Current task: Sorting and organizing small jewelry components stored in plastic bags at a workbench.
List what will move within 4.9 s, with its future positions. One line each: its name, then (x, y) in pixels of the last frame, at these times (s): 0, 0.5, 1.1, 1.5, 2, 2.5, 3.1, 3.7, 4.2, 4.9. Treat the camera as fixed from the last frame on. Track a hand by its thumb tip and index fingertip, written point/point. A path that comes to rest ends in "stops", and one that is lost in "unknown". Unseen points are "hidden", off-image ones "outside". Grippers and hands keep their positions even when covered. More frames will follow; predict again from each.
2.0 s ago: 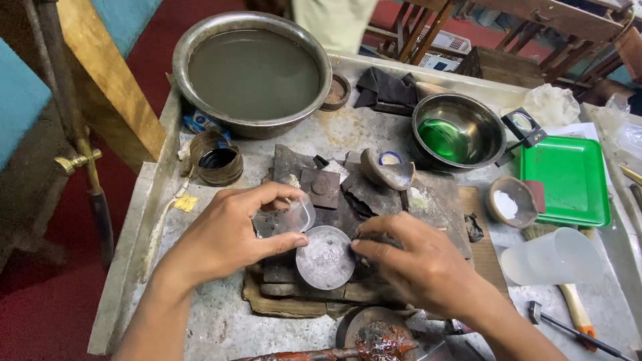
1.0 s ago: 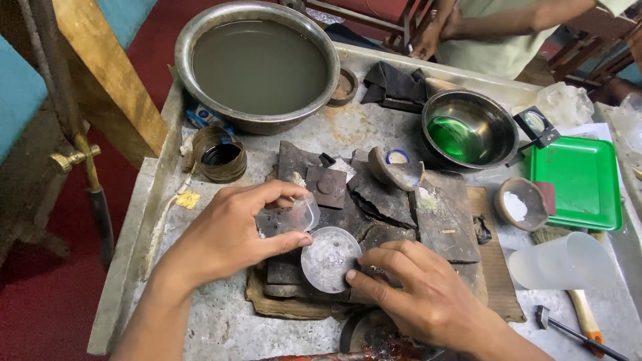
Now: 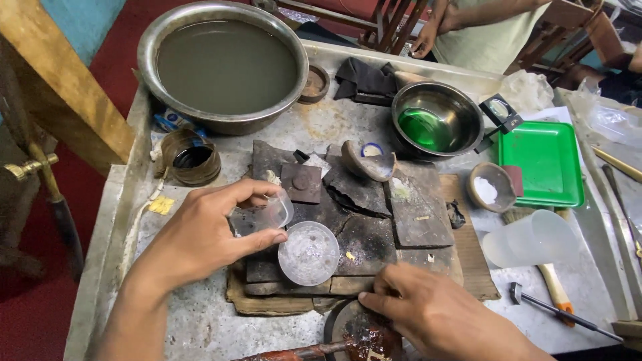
small clear plastic container: (263, 214) (249, 235) (263, 297) (273, 298) (268, 298) (276, 309) (269, 300) (277, 297) (278, 296) (282, 300)
left hand: (278, 244)/(279, 191) (270, 254)/(265, 219) (282, 314)/(265, 277) (290, 312)/(270, 281) (285, 311)/(265, 279) (286, 321)/(273, 291) (290, 311)/(265, 270) (297, 307)/(269, 271) (295, 308)/(269, 272) (303, 306)/(272, 275)
right hand: (379, 311)/(365, 296) (370, 275)/(347, 252) (368, 259)/(316, 244) (357, 266)/(317, 247) (318, 296)/(306, 284) (285, 331)/(291, 315) (342, 280)/(322, 266) (352, 273)/(327, 253) (342, 268)/(314, 245) (321, 297)/(300, 260)

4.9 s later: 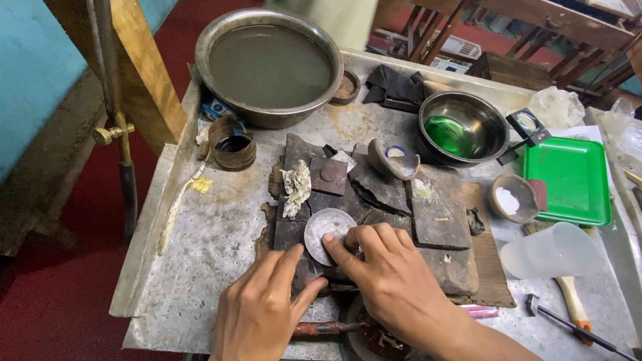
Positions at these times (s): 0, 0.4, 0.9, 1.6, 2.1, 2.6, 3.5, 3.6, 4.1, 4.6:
small clear plastic container: (306, 273) (307, 274) (306, 275) (307, 277) (307, 278) (310, 287) hidden hidden hidden hidden
small zip bag with handwritten numbers: hidden hidden hidden hidden hidden hidden (381, 358) (381, 360) outside (489, 298)
left hand: (324, 281)/(299, 249) (321, 284)/(299, 250) (320, 284)/(298, 247) (322, 283)/(302, 253) (323, 287)/(297, 236) (316, 290)/(297, 246) outside outside outside outside
right hand: (343, 271)/(326, 237) (337, 274)/(319, 244) (344, 275)/(309, 261) (323, 280)/(319, 267) (346, 280)/(331, 250) (312, 314)/(316, 289) outside outside outside (527, 324)/(530, 316)

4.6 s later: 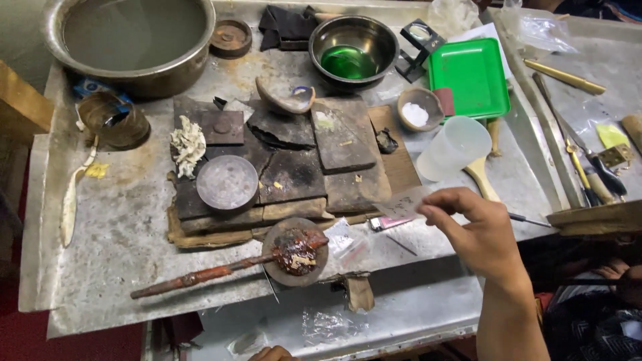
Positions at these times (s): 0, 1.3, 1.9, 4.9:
small zip bag with handwritten numbers: (403, 205) (390, 206) stops
left hand: (308, 357)/(307, 360) (202, 339)/(206, 329) outside/(161, 355) unknown
right hand: (423, 212)/(424, 205) (344, 300)/(366, 309) (335, 342)/(352, 339) unknown

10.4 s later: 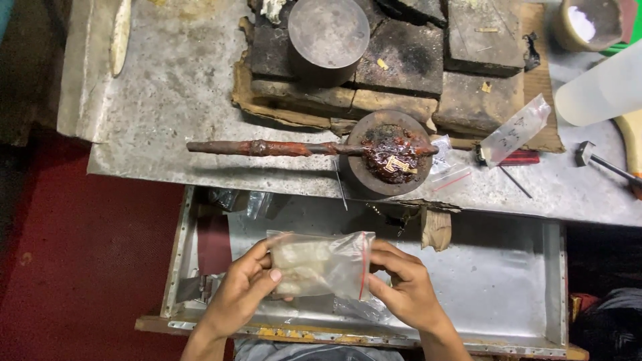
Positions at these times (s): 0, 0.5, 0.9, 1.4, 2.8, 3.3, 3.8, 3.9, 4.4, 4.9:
larger zip bag with red seal: (321, 265) (324, 271) (325, 264) (274, 246) (263, 239) stops
stack of small yellowed zip bags: (303, 265) (314, 272) (318, 266) (359, 241) (336, 280) (329, 270) (324, 264) (320, 262) (315, 265) (308, 261)
left hand: (281, 276)/(288, 236) (291, 276)/(306, 247) (286, 263)/(304, 251) (246, 254)/(251, 239) (331, 278)/(361, 267) (325, 260)/(355, 255) (322, 257)/(344, 251) (320, 253)/(343, 249) (321, 259)/(334, 242) (310, 257)/(327, 242)
right hand: (363, 276)/(357, 257) (335, 285)/(328, 270) (340, 270)/(340, 274) (366, 247)/(361, 232) (348, 265)/(348, 239) (343, 267)/(350, 225) (351, 250)/(354, 246) (358, 248)/(362, 242) (358, 246)/(354, 238) (357, 243)/(357, 237)

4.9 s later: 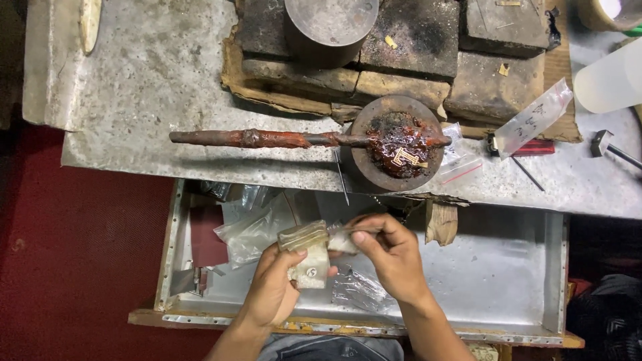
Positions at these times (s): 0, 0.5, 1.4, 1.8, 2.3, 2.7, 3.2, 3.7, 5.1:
stack of small yellowed zip bags: (305, 255) (302, 249) (304, 253) (299, 259) (299, 264) (305, 266) (310, 259) (290, 244) (291, 277)
small clear zip bags of white stones: (346, 239) (330, 262) (359, 258) (355, 251) (365, 264) (372, 247) (359, 258) (363, 277) (355, 265)
left hand: (306, 250)/(325, 235) (305, 241)/(312, 219) (309, 244)/(323, 233) (315, 258)/(322, 240) (324, 276)/(327, 254) (298, 264)/(323, 236) (315, 255)/(332, 244) (297, 256)/(302, 218) (323, 287)/(321, 247)
right hand: (356, 236)/(356, 230) (322, 263)/(324, 259) (352, 260)/(355, 238) (356, 246)/(342, 239) (365, 261)/(345, 271) (379, 242)/(365, 240) (339, 261)/(338, 253) (350, 275)/(353, 267) (372, 256)/(377, 245)

